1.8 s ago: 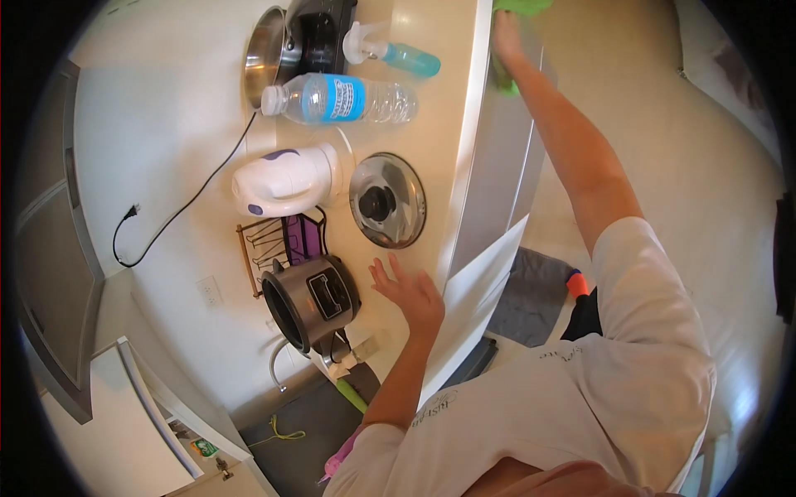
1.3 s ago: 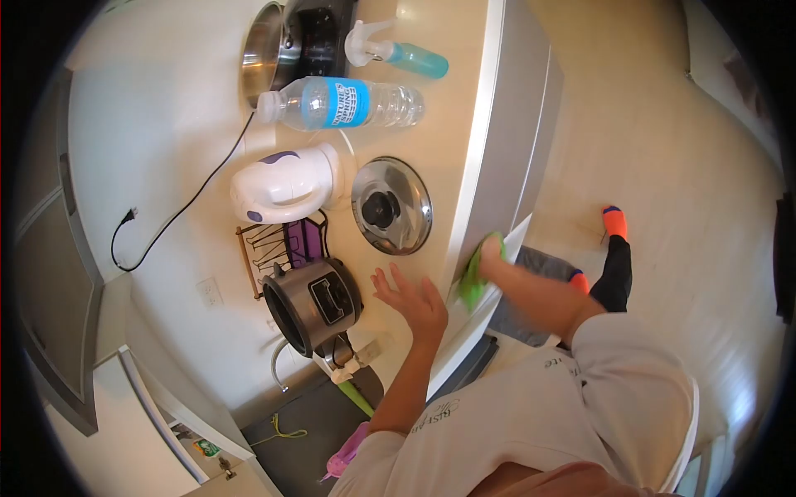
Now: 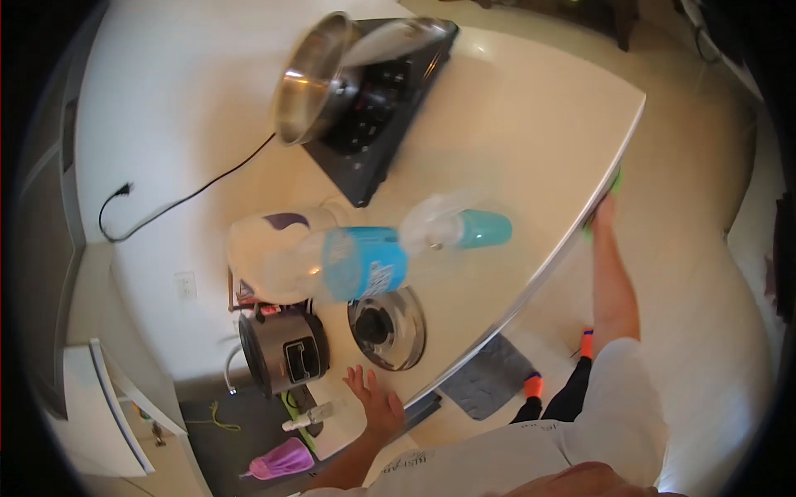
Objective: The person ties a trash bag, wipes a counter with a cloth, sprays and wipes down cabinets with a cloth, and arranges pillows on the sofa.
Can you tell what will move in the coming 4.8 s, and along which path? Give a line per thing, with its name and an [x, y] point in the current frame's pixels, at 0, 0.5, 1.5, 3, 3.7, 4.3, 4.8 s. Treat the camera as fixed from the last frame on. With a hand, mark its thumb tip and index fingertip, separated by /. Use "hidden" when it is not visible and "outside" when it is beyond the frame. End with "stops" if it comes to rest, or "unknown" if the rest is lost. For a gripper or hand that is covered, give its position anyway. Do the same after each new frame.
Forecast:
green cloth: [603, 199] [585, 306] [348, 370] stops
left hand: [391, 393]/[370, 372] [386, 402]/[358, 382] [441, 469]/[428, 451] unknown
right hand: [606, 190]/[595, 186] [599, 294]/[583, 301] outside/[440, 472] unknown

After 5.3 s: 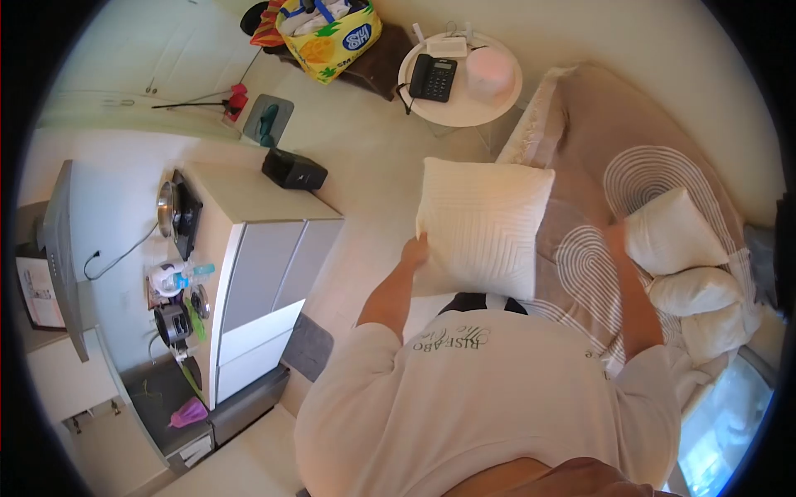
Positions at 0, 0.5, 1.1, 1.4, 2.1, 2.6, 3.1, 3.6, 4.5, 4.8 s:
cream ribbed pillow: [673, 232] [653, 236] [512, 210] [477, 225] [464, 223] [464, 223] hidden hidden hidden hidden
cream ribbed pillow: [693, 291] [693, 291] [693, 291] [693, 291] [693, 291] [665, 283] [458, 231] [474, 226] stops
cream ribbed pillow: [714, 333] [714, 333] [714, 333] [714, 333] [714, 333] [714, 333] [714, 333] [714, 333] [719, 337] [695, 327]
left hand: [426, 229]/[422, 238] [478, 230]/[461, 208] [413, 191]/[442, 194] [466, 225]/[433, 196] [522, 249]/[497, 214] [502, 243]/[482, 231] [346, 282]/[368, 274] [516, 274]/[465, 242] [522, 277]/[488, 251] [509, 309]/[494, 287]
right hand: [602, 221]/[617, 211] [659, 224]/[665, 214] [632, 199]/[622, 194] [542, 218]/[540, 223] [714, 289]/[727, 270] [712, 311]/[712, 294] [586, 213]/[570, 205] [596, 250]/[594, 241] [714, 324]/[716, 325] [737, 385]/[740, 374]

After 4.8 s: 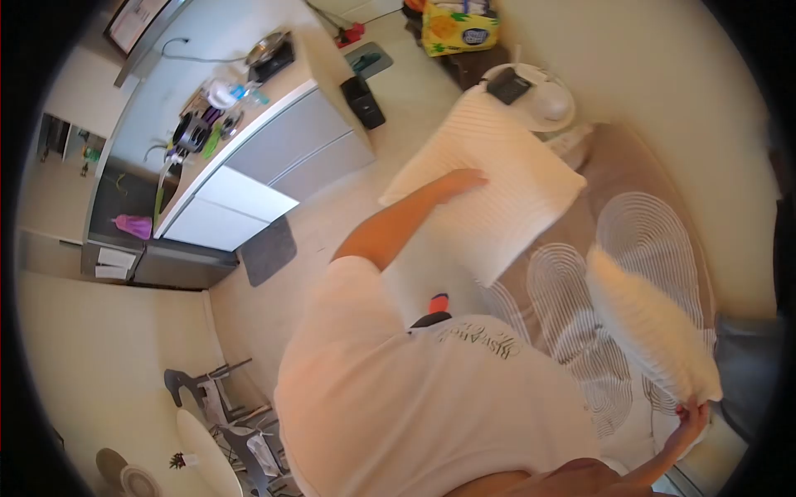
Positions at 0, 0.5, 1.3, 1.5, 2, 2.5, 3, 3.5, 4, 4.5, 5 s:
cream ribbed pillow: [653, 329] [496, 170] [477, 144] [477, 144] [477, 144] [472, 144] [470, 138] [354, 65] [396, 138] [394, 134] [405, 140]
left hand: [489, 182]/[483, 177] [439, 171]/[450, 169] [438, 97]/[429, 92] [460, 85]/[461, 69] [449, 97]/[455, 87] [434, 81]/[436, 98] [424, 66]/[431, 80] [359, 73]/[353, 73] [386, 127]/[382, 129] [386, 125]/[382, 128] [411, 149]/[413, 146]
right hand: [698, 398]/[702, 390] [673, 191]/[669, 192] [501, 124]/[521, 107] [485, 117]/[507, 98] [481, 117]/[513, 101] [546, 151]/[547, 153] [532, 170]/[526, 173] [539, 179]/[537, 189] [438, 136]/[437, 147] [453, 74]/[462, 74] [470, 105]/[483, 99]

